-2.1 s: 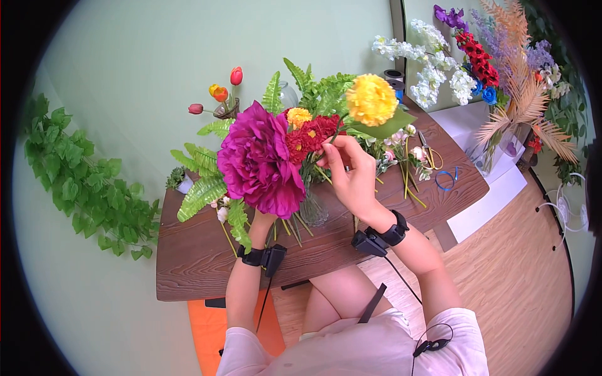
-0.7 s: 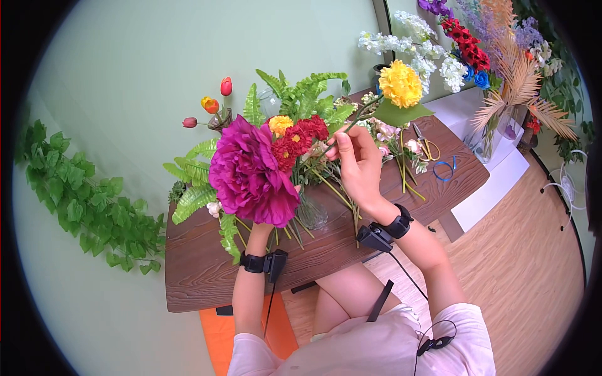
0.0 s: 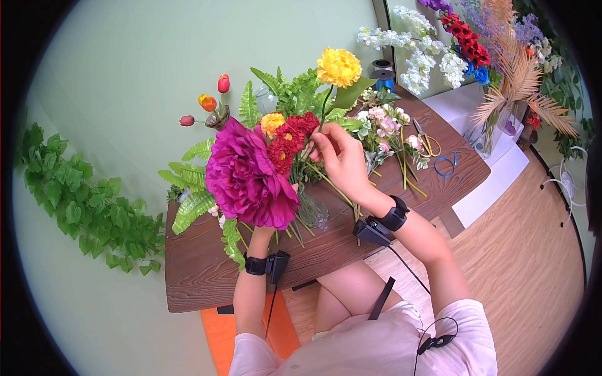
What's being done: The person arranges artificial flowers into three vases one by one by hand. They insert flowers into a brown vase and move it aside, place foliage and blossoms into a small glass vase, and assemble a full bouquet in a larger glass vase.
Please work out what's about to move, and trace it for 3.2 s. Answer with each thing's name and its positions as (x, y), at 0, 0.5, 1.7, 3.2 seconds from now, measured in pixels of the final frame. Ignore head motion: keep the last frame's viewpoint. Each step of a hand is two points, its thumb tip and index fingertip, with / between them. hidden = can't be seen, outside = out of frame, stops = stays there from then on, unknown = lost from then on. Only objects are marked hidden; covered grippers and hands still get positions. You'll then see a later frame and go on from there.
yellow flower stem with leaf: (334, 83) (323, 79) (328, 68) (332, 112)
right hand: (317, 136)/(315, 139) (316, 136)/(313, 141) (306, 153)/(310, 156) (306, 165)/(310, 172)

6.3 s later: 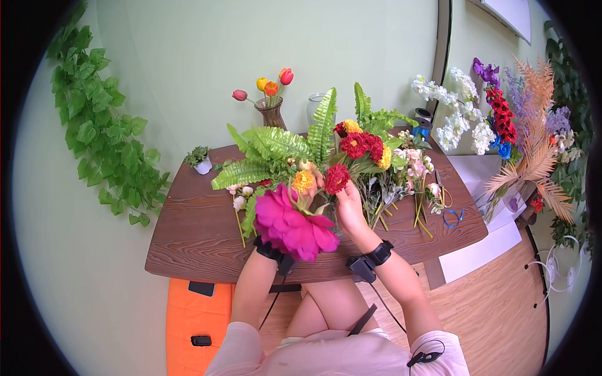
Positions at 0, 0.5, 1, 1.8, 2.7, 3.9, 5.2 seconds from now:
yellow flower stem with leaf: (383, 157) (383, 157) (383, 157) (383, 157) (383, 157) (197, 120) (191, 137)
small glass vase with ferns and flowers: (331, 218) (331, 218) (331, 218) (331, 218) (331, 218) (205, 191) (197, 197)
large magenta peony: hidden (315, 186) (311, 184) (311, 184) (323, 180) (152, 161) (161, 163)
right hand: (335, 181)/(329, 175) (332, 187)/(330, 174) (350, 186)/(350, 180) (337, 154)/(347, 163) (393, 196)/(374, 211) (393, 234)/(376, 244) (390, 234)/(375, 244)

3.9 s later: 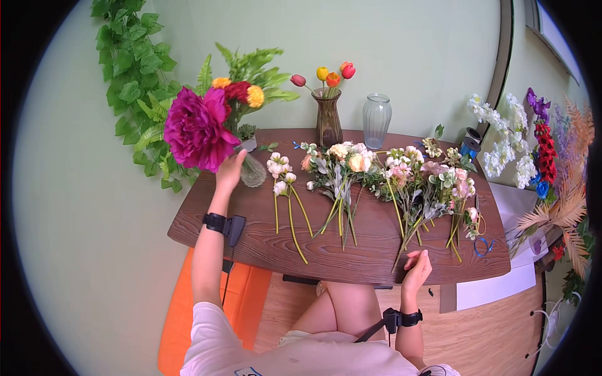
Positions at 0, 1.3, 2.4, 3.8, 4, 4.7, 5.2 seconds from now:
yellow flower stem with leaf: (254, 97) (242, 113) stops
small glass vase with ferns and flowers: (248, 169) (236, 173) stops
large ribbed glass vase: (376, 121) (376, 121) (370, 118) (380, 195) (379, 198) stops
peach rose bunch with gray leaves: (336, 176) (336, 176) (336, 176) (336, 176) (336, 176) (341, 167) (318, 167)
pale pink bud stem: (360, 152) (360, 152) (360, 152) (360, 152) (360, 152) (360, 152) (331, 145)
pink flower bunch with gray leaves: (420, 191) (420, 191) (420, 191) (420, 191) (420, 191) (435, 187) (436, 191)
left hand: (244, 151)/(241, 152) (236, 158)/(227, 158) (225, 186)/(228, 184) (226, 187)/(229, 184) (226, 188)/(229, 184) (331, 184)/(337, 181) (348, 208)/(342, 189)
right hand: (428, 251)/(409, 258) (425, 250)/(408, 257) (372, 117)/(379, 100) (388, 204)/(405, 190) (386, 208)/(403, 194) (410, 215)/(407, 202) (392, 231)/(404, 207)

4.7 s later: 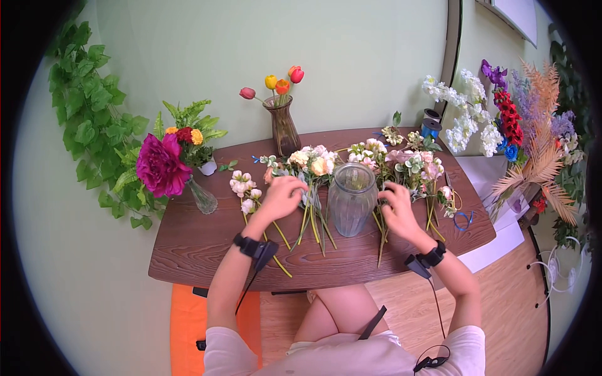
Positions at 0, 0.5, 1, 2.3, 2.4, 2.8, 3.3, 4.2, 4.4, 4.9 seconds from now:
peach rose bunch with gray leaves: (304, 174) (281, 177) (259, 181) (258, 188) (258, 188) (259, 186) (261, 184) (261, 182) (262, 181) (266, 181)
pale pink bud stem: (320, 153) (291, 154) (265, 159) stops
left hand: (297, 194)/(303, 189) (320, 213)/(309, 195) (295, 222)/(288, 202) (252, 220)/(244, 216) (258, 217)/(250, 215) (276, 214)/(268, 214) (280, 212)/(272, 213) (276, 197)/(265, 201) (274, 197)/(259, 198) (269, 198)/(271, 199)
right hand: (383, 208)/(378, 196) (369, 227)/(376, 201) (373, 225)/(375, 207) (371, 250)/(369, 251) (371, 250)/(369, 251) (371, 250)/(368, 251) (371, 250)/(368, 251) (371, 249)/(369, 250) (372, 249)/(369, 251) (314, 248)/(312, 239)

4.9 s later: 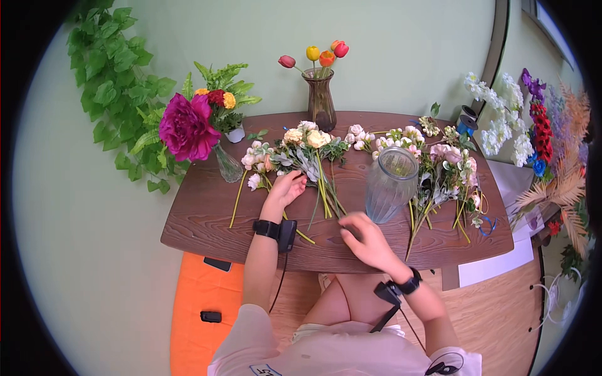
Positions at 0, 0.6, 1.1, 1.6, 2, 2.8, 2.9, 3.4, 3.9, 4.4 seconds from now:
peach rose bunch with gray leaves: (299, 154) (306, 151) (302, 148) (298, 152) (294, 150) (283, 152) (286, 152) (303, 147) (339, 133) (351, 138)
pale pink bud stem: (308, 128) (316, 128) (317, 124) (323, 130) (336, 131) (363, 145) (363, 149) (371, 150) stops
left hand: (300, 172)/(302, 174) (302, 172)/(305, 168) (306, 175)/(305, 169) (298, 170)/(289, 165) (292, 168)/(290, 166) (281, 168)/(279, 165) (282, 167)/(281, 165) (298, 170)/(286, 157) (299, 174)/(288, 161) (295, 171)/(283, 161)
right hand: (346, 232)/(345, 222) (314, 187)/(320, 178) (312, 184)/(310, 181) (327, 181)/(322, 184) (338, 178)/(332, 178) (342, 184)/(349, 174) (337, 186)/(349, 174) (308, 191)/(311, 183) (335, 176)/(331, 171) (349, 177)/(347, 174)

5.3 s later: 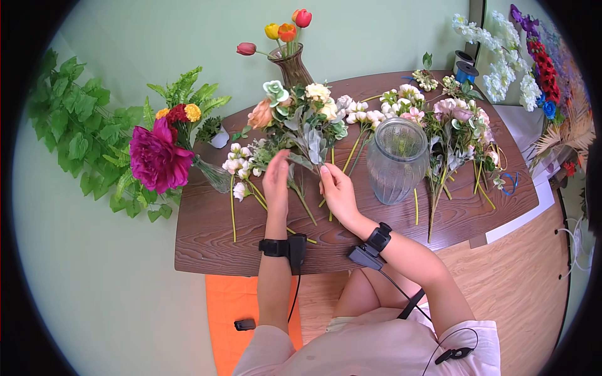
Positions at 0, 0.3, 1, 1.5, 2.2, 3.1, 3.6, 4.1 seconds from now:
peach rose bunch with gray leaves: (303, 126) (283, 138) (281, 139) (263, 141) (251, 144) (232, 137) (181, 31) outside
white bud stem with green leaf: hidden (333, 131) (339, 98) (331, 136) (322, 131) stops
left hand: (291, 166)/(276, 154) (306, 171)/(301, 158) (298, 166)/(306, 161) (284, 165)/(293, 164) (279, 170)/(281, 158) (257, 130)/(266, 124) (236, 25)/(277, 21) outside
right hand: (324, 169)/(316, 172) (313, 179)/(307, 181) (352, 155)/(342, 156) (337, 169)/(340, 154) (302, 195)/(303, 201) (305, 190)/(307, 191) (334, 167)/(316, 185) (326, 171)/(312, 189)

